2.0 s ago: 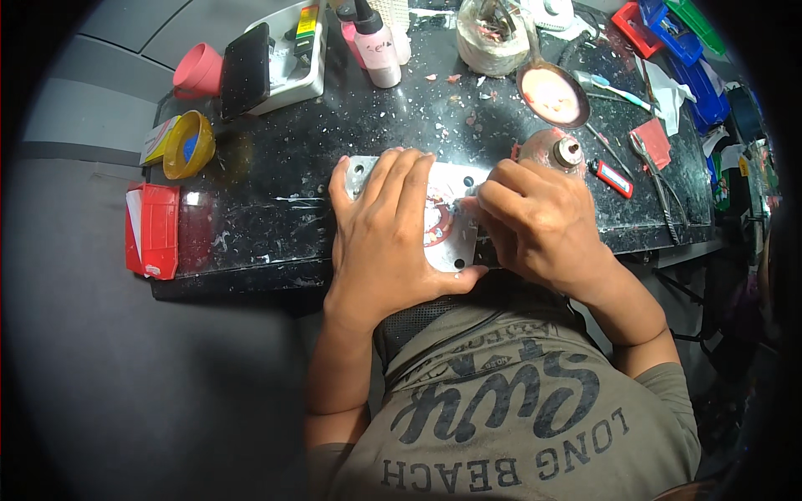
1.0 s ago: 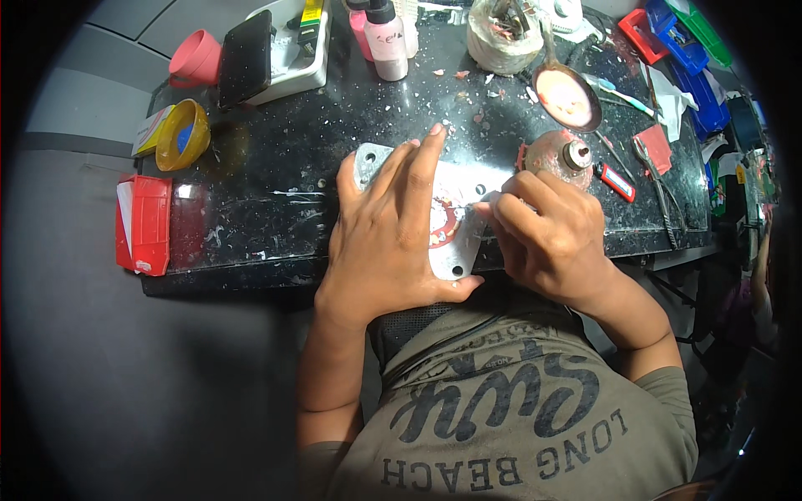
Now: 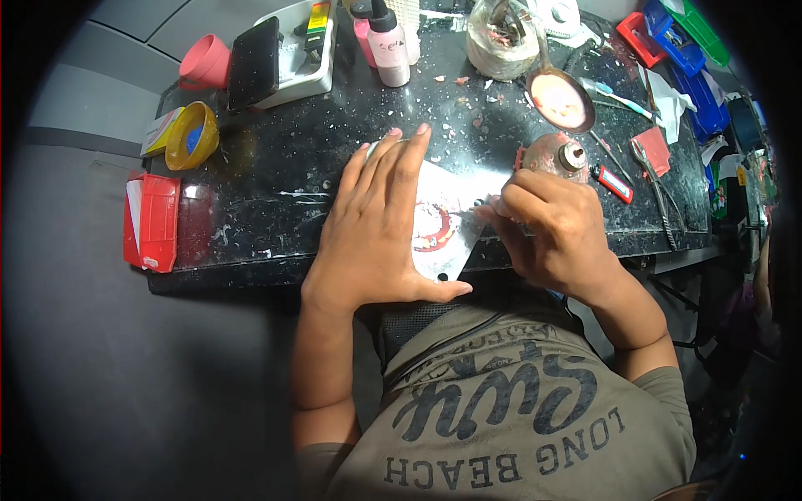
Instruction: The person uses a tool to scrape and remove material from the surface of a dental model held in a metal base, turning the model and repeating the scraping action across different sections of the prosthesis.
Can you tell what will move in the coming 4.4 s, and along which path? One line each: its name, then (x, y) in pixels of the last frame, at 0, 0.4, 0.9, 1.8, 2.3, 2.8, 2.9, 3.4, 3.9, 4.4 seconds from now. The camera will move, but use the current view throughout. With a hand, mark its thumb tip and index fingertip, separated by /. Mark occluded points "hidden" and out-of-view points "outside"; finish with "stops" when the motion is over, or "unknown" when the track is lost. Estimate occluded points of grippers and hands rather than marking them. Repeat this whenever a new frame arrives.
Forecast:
metal flask with plaster and pink dentures: (425, 213) (425, 215) (424, 214) (426, 217) (427, 215) (425, 217) (426, 216) (417, 219) (402, 216) (401, 211)
thin metal scraping knife: (476, 208) (476, 210) (471, 211) (469, 208) (472, 210) (467, 209) (469, 210) (490, 199) (437, 236) (409, 204)
left hand: (461, 279)/(421, 128) (458, 283)/(431, 133) (456, 280)/(427, 132) (459, 284)/(430, 132) (458, 282)/(432, 133) (460, 283)/(429, 134) (461, 283)/(429, 134) (455, 288)/(404, 141) (439, 298)/(321, 205) (463, 280)/(341, 169)
right hand: (488, 211)/(512, 212) (490, 215)/(499, 207) (486, 219)/(487, 207) (495, 220)/(498, 206) (494, 221)/(498, 205) (491, 216)/(496, 201) (492, 218)/(496, 201) (490, 208)/(515, 207) (441, 241)/(464, 232) (422, 212)/(440, 203)

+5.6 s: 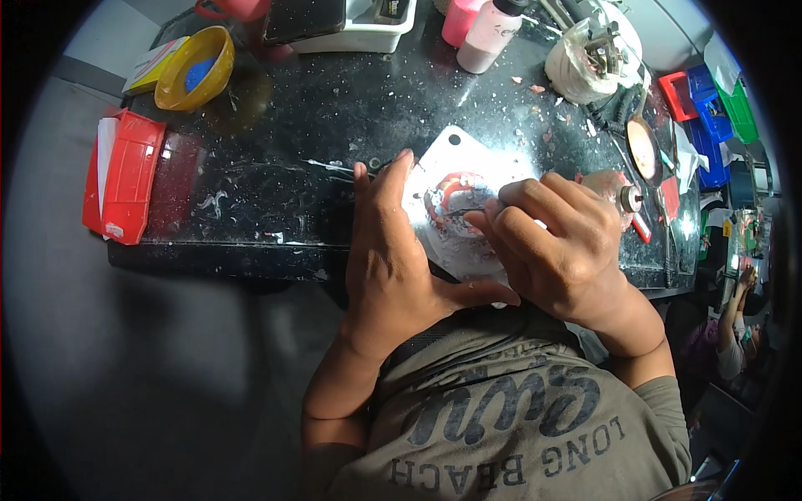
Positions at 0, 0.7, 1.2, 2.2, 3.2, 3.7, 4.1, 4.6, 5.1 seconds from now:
metal flask with plaster and pink dentures: (464, 215) (464, 216) (467, 219) (471, 216) (507, 262) (508, 283) stops
thin metal scraping knife: (471, 210) (471, 205) (469, 193) (458, 176) (559, 255) (544, 244) (536, 250) (532, 242) (546, 237)
left hand: (516, 304)/(404, 146) (508, 308)/(400, 146) (505, 305)/(402, 148) (528, 292)/(410, 155) (471, 327)/(511, 223) (468, 348)/(520, 236) (468, 349)/(520, 239) (465, 351)/(524, 244) (469, 356)/(521, 232)
right hand: (490, 239)/(496, 213) (481, 218)/(496, 207) (474, 207)/(493, 197) (469, 178)/(507, 181) (569, 260)/(592, 259) (548, 251)/(573, 251) (542, 259)/(564, 254) (534, 255)/(555, 249) (552, 249)/(574, 242)

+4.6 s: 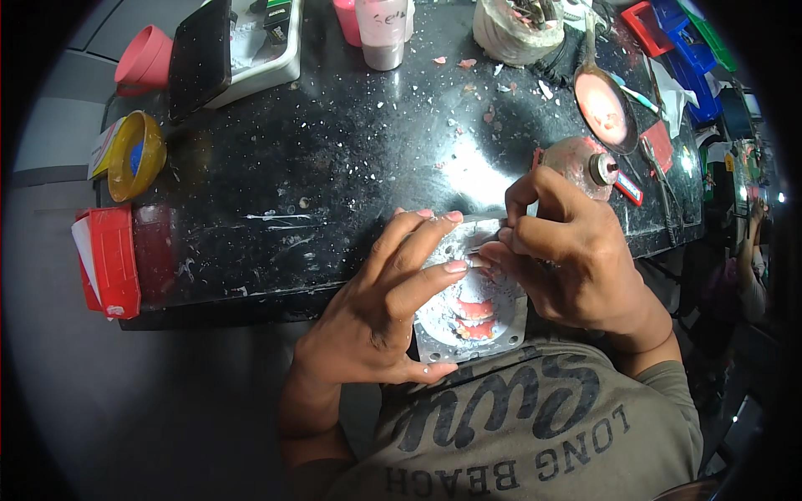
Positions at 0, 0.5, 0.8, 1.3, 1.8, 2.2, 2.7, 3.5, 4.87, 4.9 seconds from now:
thin metal scraping knife: (490, 243) (504, 235) (505, 250) (493, 248) (502, 231) (494, 240) (486, 246) (484, 248) (508, 231) (506, 235)
left hand: (448, 358)/(466, 259) (452, 363)/(457, 249) (454, 366)/(457, 244) (459, 360)/(456, 237) (457, 359)/(453, 227) (449, 355)/(455, 223) (460, 365)/(457, 211) (454, 357)/(458, 207) (451, 353)/(458, 219) (449, 353)/(456, 220)
right hand: (496, 256)/(517, 247) (515, 246)/(536, 237) (513, 260)/(542, 250) (503, 258)/(532, 250) (509, 238)/(535, 228) (500, 248)/(532, 237) (507, 256)/(529, 242) (508, 254)/(523, 240) (513, 239)/(540, 233) (512, 240)/(539, 233)

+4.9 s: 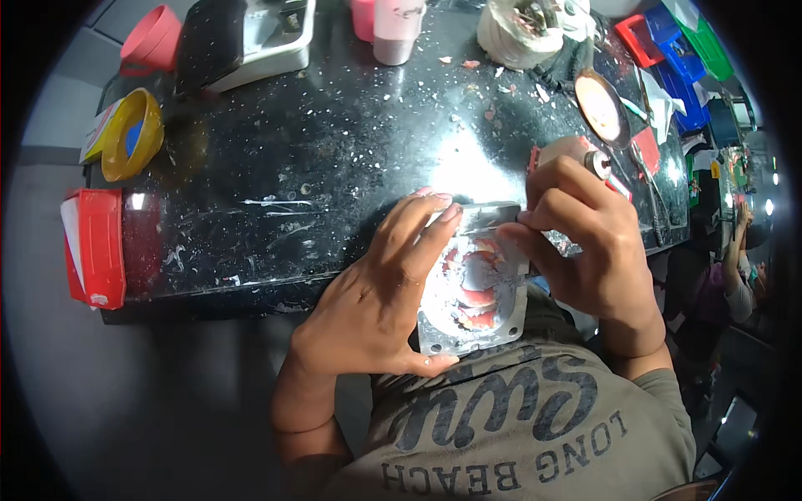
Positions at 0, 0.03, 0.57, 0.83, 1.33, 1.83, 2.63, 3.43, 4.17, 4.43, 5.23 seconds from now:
metal flask with plaster and pink dentures: (474, 279) (471, 280) (471, 282) (470, 282) (470, 281) (469, 280) (466, 268) (457, 254) (461, 257) (467, 255) (467, 245)
thin metal scraping knife: (508, 224) (505, 228) (496, 231) (500, 227) (493, 231) (498, 231) (525, 260) (537, 276) (516, 241) (515, 235) (508, 231)
left hand: (447, 350)/(464, 207) (446, 350)/(462, 208) (446, 350)/(460, 214) (452, 355)/(456, 213) (443, 352)/(457, 212) (446, 354)/(453, 211) (466, 343)/(427, 203) (489, 311)/(392, 217) (409, 321)/(408, 217) (481, 276)/(432, 190) (499, 249)/(437, 174)
right hand: (512, 232)/(539, 225) (510, 233)/(538, 225) (500, 248)/(524, 232) (506, 240)/(531, 225) (499, 244)/(522, 231) (503, 240)/(527, 232) (513, 281)/(556, 254) (521, 288)/(562, 268) (530, 245)/(550, 239) (525, 246)/(546, 238) (523, 248)/(533, 237)

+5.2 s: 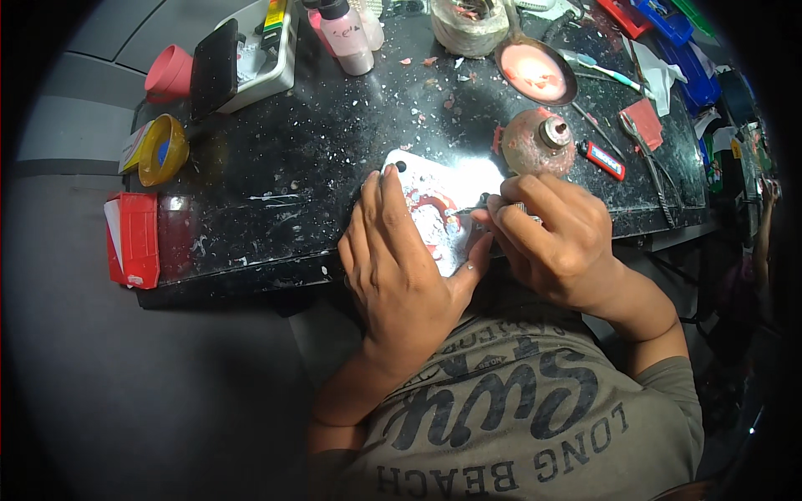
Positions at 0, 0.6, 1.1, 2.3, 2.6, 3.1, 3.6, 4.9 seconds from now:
metal flask with plaster and pink dentures: (435, 225) (434, 228) (434, 228) (432, 227) (429, 227) (424, 239) (432, 240) (441, 230)
thin metal scraping knife: (474, 209) (476, 209) (475, 210) (471, 207) (470, 211) (499, 222) (484, 230) (438, 265)
left hand: (477, 231)/(392, 161) (479, 232)/(393, 162) (485, 229)/(395, 163) (471, 231)/(399, 167) (471, 232)/(394, 167) (419, 281)/(363, 253) (450, 298)/(397, 237) (452, 267)/(395, 205)
right hand: (492, 226)/(500, 214) (494, 220)/(507, 212) (500, 237)/(497, 212) (480, 220)/(502, 212) (481, 222)/(504, 214) (500, 227)/(524, 219) (490, 232)/(513, 225) (455, 274)/(462, 258)

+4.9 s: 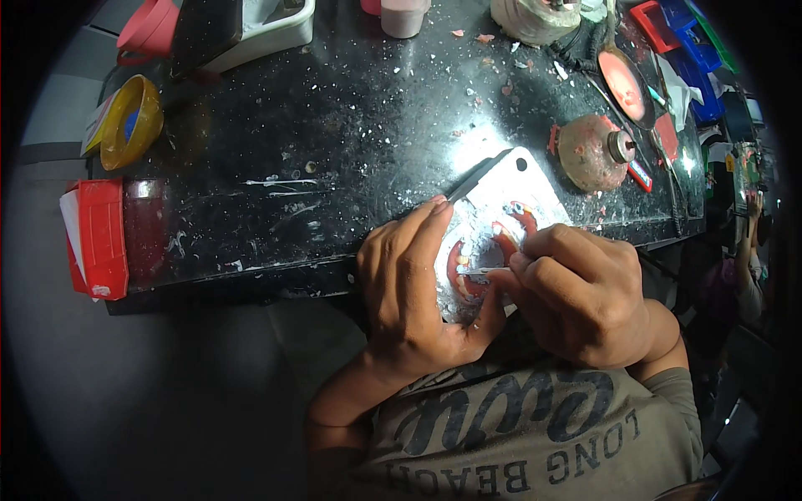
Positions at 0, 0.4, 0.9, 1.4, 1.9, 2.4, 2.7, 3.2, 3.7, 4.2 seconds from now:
metal flask with plaster and pink dentures: (493, 232) (494, 228) (493, 229) (492, 231) (491, 226) (483, 222) (472, 212) (463, 220) (477, 226) (477, 229)
thin metal scraping knife: (489, 271) (487, 265) (486, 270) (483, 264) (487, 257) (597, 251) (612, 232) (590, 231) (554, 235) (482, 240)
left hand: (496, 271)/(444, 199) (492, 270)/(443, 195) (497, 272)/(442, 195) (496, 270)/(443, 195) (491, 261)/(442, 191) (461, 241)/(440, 226) (449, 221)/(426, 216) (447, 232)/(420, 228) (473, 261)/(431, 238) (483, 273)/(421, 209)
right hand: (505, 281)/(519, 265) (518, 297)/(520, 273) (517, 302)/(509, 272) (512, 292)/(513, 275) (514, 290)/(505, 258) (592, 258)/(614, 275) (615, 234)/(632, 251) (593, 235)/(612, 245) (564, 236)/(589, 244) (495, 249)/(505, 235)

